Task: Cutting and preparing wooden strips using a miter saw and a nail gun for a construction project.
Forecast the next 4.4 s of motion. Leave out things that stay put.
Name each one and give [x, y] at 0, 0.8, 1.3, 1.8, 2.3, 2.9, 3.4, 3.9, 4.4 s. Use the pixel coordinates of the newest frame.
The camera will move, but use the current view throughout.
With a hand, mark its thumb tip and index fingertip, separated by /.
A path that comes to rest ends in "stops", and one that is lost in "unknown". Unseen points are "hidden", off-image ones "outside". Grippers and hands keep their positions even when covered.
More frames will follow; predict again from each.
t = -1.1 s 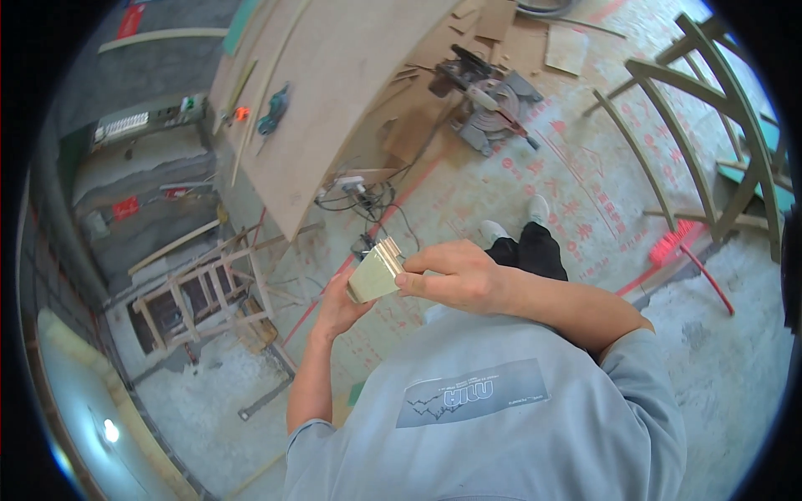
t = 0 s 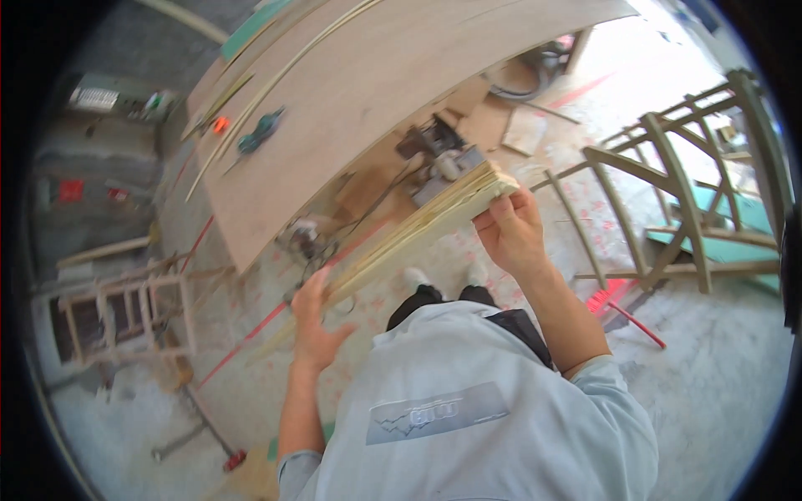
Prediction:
bundle of long wooden strips with red print: [399, 244] [396, 214] [384, 220] [373, 258] [367, 253] [390, 132] [396, 97] [394, 103] [410, 94]
left hand: [344, 318]/[320, 280] [314, 315]/[313, 306] [320, 309]/[313, 298] [310, 326]/[304, 315] [323, 308]/[315, 287] [349, 189]/[344, 151] [380, 135]/[372, 106] [384, 130]/[374, 105] [379, 129]/[360, 110]
right hand: [489, 198]/[471, 181] [560, 80]/[557, 57] [539, 128]/[531, 119] [525, 132]/[516, 124] [607, 90]/[647, 98] [515, 64]/[512, 74] [537, 115]/[533, 120] [599, 301]/[600, 307] [584, 175]/[585, 174]

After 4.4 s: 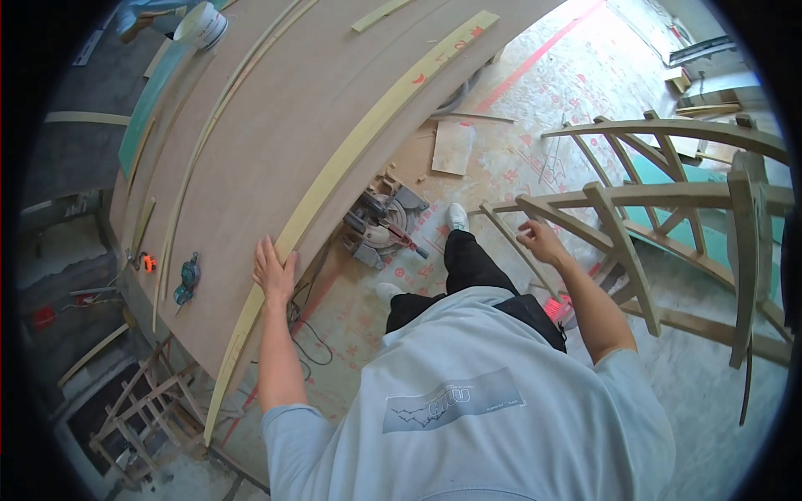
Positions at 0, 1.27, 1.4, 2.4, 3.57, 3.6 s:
bundle of long wooden strips with red print: [309, 205] [347, 153] stops
left hand: [293, 254]/[267, 237] [417, 106]/[387, 87] [421, 115]/[392, 92] [418, 120]/[398, 88] [462, 248]/[455, 234] [465, 247]/[459, 233]
right hand: [519, 237]/[521, 230] outside outside unknown

